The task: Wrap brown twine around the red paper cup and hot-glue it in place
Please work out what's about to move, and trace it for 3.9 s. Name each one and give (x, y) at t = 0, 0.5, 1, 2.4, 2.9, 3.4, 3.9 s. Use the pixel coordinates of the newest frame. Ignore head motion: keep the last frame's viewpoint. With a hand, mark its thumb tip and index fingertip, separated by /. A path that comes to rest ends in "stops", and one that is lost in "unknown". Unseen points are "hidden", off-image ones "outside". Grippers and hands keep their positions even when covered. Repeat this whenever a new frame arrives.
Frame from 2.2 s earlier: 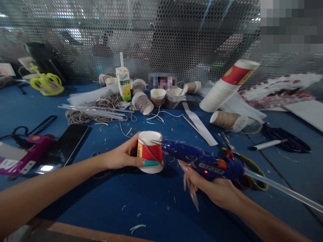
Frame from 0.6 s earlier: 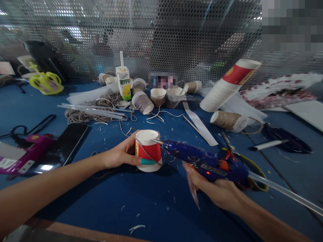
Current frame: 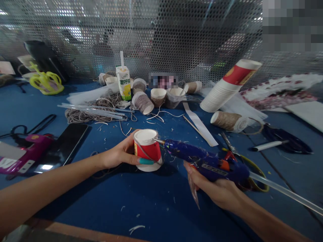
red paper cup: (147, 151) (147, 150) (142, 138) (142, 143) (146, 150) (143, 141) (139, 134)
blue hot glue gun: (208, 162) (209, 161) hidden (200, 135) (200, 135) (200, 135) (193, 131)
brown twine strand: (145, 151) (145, 151) (145, 140) (154, 143) (159, 145) (156, 146) (149, 153)
left hand: (143, 164)/(151, 138) (143, 162)/(150, 138) (148, 149)/(142, 124) (148, 155)/(143, 133) (151, 164)/(149, 138) (149, 156)/(142, 129) (147, 149)/(137, 122)

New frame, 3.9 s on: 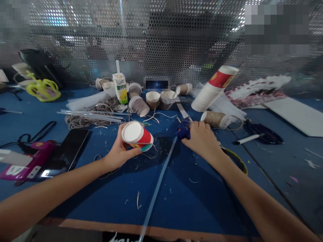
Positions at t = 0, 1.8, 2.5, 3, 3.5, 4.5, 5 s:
red paper cup: (138, 136) (144, 145) (144, 145) (143, 144) (143, 144) (139, 138) (140, 140)
blue hot glue gun: (185, 130) (185, 150) (186, 150) (187, 150) (188, 147) (192, 143) (190, 132)
brown twine strand: (147, 152) (145, 142) (145, 142) (145, 141) (145, 141) (143, 138) (143, 133)
left hand: (145, 149)/(135, 125) (148, 152)/(146, 134) (148, 152)/(146, 134) (148, 152)/(146, 133) (147, 152)/(146, 132) (144, 145)/(139, 126) (146, 146)/(142, 130)
right hand: (185, 136)/(190, 127) (168, 155)/(180, 166) (171, 155)/(181, 168) (173, 156)/(182, 166) unknown

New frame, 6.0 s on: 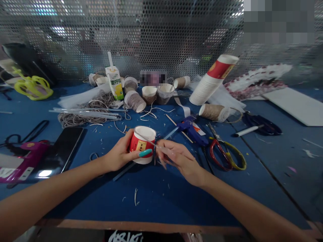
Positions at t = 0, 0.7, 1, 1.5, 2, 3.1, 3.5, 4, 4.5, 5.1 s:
brown twine strand: (151, 142) (152, 139) (153, 139) (156, 141) (156, 142) (162, 137) (155, 138) (152, 140) (153, 139) (150, 139)
left hand: (145, 151)/(144, 133) (141, 149)/(142, 129) (140, 148)/(143, 130) (140, 149)/(145, 131) (140, 151)/(145, 132) (139, 150)/(144, 129) (139, 147)/(145, 129) (137, 148)/(144, 129) (138, 150)/(138, 126) (142, 159)/(137, 122)
right hand: (161, 148)/(163, 159) (160, 141)/(163, 157) (161, 138)/(163, 154) (163, 134)/(163, 149) (162, 136)/(162, 149) (176, 137)/(174, 127) (159, 166)/(154, 145) (163, 161)/(163, 139) (158, 163)/(179, 126) (153, 161)/(162, 128)

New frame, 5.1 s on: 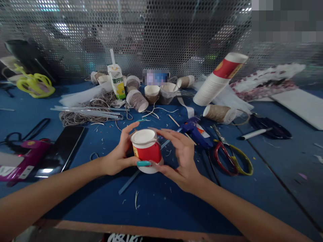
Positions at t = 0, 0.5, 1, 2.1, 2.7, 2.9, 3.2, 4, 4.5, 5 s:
red paper cup: (147, 151) (145, 149) (145, 149) (146, 153) (146, 153) (147, 155) (146, 155) (147, 151) (139, 147) (139, 140)
brown twine strand: (152, 141) (149, 137) (151, 137) (152, 142) (153, 143) (153, 146) (154, 146) (153, 142) (148, 136) (144, 147)
left hand: (144, 162)/(139, 123) (141, 155)/(137, 123) (141, 155)/(139, 123) (141, 160)/(144, 129) (141, 161)/(145, 130) (142, 163)/(146, 131) (142, 164)/(145, 131) (143, 157)/(143, 127) (140, 150)/(139, 120) (143, 158)/(141, 126)
right hand: (156, 164)/(166, 130) (163, 170)/(174, 147) (170, 168)/(167, 143) (170, 166)/(161, 147) (170, 164)/(160, 148) (170, 165)/(158, 151) (172, 164)/(160, 151) (169, 155)/(176, 139) (173, 137)/(176, 125) (188, 135)/(202, 128)

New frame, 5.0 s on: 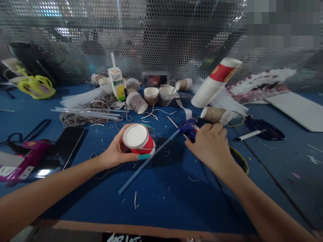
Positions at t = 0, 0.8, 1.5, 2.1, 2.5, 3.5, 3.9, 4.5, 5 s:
red paper cup: (139, 140) (137, 139) (136, 139) (137, 141) (142, 141) (145, 143) (141, 142) stops
blue hot glue gun: (190, 130) (182, 133) (198, 118) (193, 121) (189, 122) (196, 123) (201, 121) (218, 117) (215, 117)
brown twine strand: (143, 147) (141, 138) (141, 138) (142, 139) (138, 151) (139, 152) (102, 173) stops
thin wooden stick: (173, 122) (173, 122) (191, 115) (187, 118) (182, 119) (182, 119) (185, 115) (185, 97) (147, 117)
left hand: (143, 158)/(140, 127) (131, 145)/(141, 130) (133, 145)/(141, 130) (139, 151)/(141, 133) (147, 158)/(146, 129) (146, 161)/(145, 122) (135, 121)/(132, 103) (167, 116)/(165, 123) (139, 111)/(143, 101)
right hand: (186, 136)/(199, 128) (181, 145)/(187, 132) (189, 115)/(188, 122) (191, 123)/(181, 126) (183, 129)/(179, 127) (181, 124)/(181, 131) (187, 120)/(186, 126) (194, 116)/(201, 123) (195, 116)/(195, 121)

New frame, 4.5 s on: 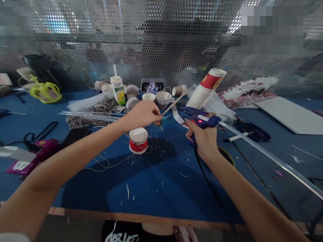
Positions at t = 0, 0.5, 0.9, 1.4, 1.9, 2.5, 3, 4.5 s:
blue hot glue gun: (200, 119) (197, 119) (190, 126) (174, 147) (172, 150) (173, 151) stops
brown twine strand: (105, 166) (105, 166) (139, 140) (140, 141) (141, 142) (141, 142) (141, 142) (138, 144)
thin wooden stick: (175, 103) (144, 120) stops
left hand: (161, 119)/(159, 124) (136, 114)/(141, 106) (145, 147)/(138, 128) (143, 148)/(140, 134) (142, 149)/(141, 134) stops
right hand: (184, 119)/(189, 125) (184, 118)/(184, 123) (175, 130)/(178, 143) (158, 148)/(160, 155) (156, 150)/(158, 156) (157, 151)/(160, 158) (158, 150)/(163, 158) (160, 152)/(166, 160)

